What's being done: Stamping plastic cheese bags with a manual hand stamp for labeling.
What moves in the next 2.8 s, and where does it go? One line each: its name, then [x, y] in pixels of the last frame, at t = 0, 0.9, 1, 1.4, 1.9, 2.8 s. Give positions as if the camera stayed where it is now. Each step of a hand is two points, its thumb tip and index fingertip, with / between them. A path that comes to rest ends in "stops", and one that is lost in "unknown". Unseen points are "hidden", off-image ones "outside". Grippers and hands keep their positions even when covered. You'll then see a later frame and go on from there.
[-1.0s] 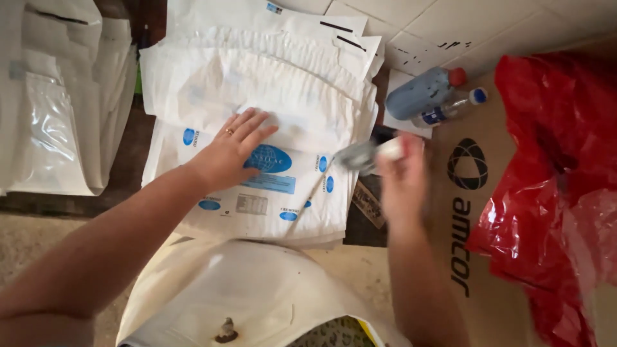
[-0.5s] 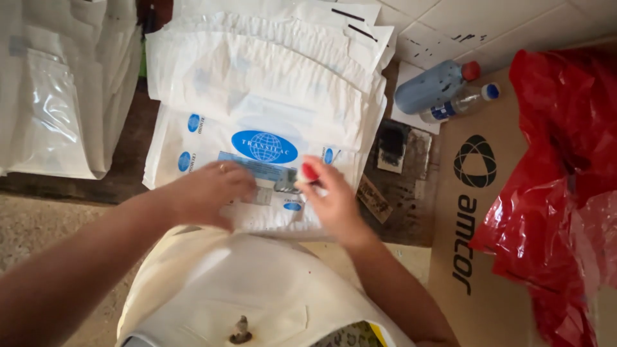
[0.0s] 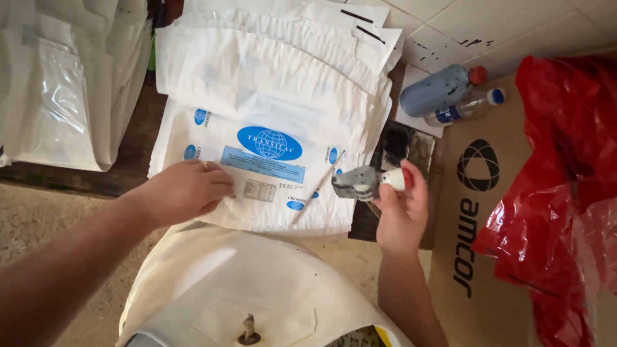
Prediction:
hand stamp with red and white handle: [371, 181] [330, 190] [313, 179] [342, 154] [423, 133] [320, 178]
white plastic cheese bag with blue logo: [260, 159] [268, 108] [270, 100] [263, 109] [263, 109] hidden
white plastic cheese bag with blue logo: hidden [264, 175] [264, 175] [272, 176] [283, 155] [277, 97]
left hand: [217, 203]/[230, 194] [235, 68]/[227, 83] [234, 53]/[230, 58] [240, 200]/[257, 181] [264, 147]/[259, 147] [269, 135]/[285, 108]
right hand: [385, 186]/[408, 166] [340, 199]/[356, 174] [317, 188]/[329, 168] [350, 155]/[369, 131] [427, 139]/[448, 120] [324, 183]/[330, 166]

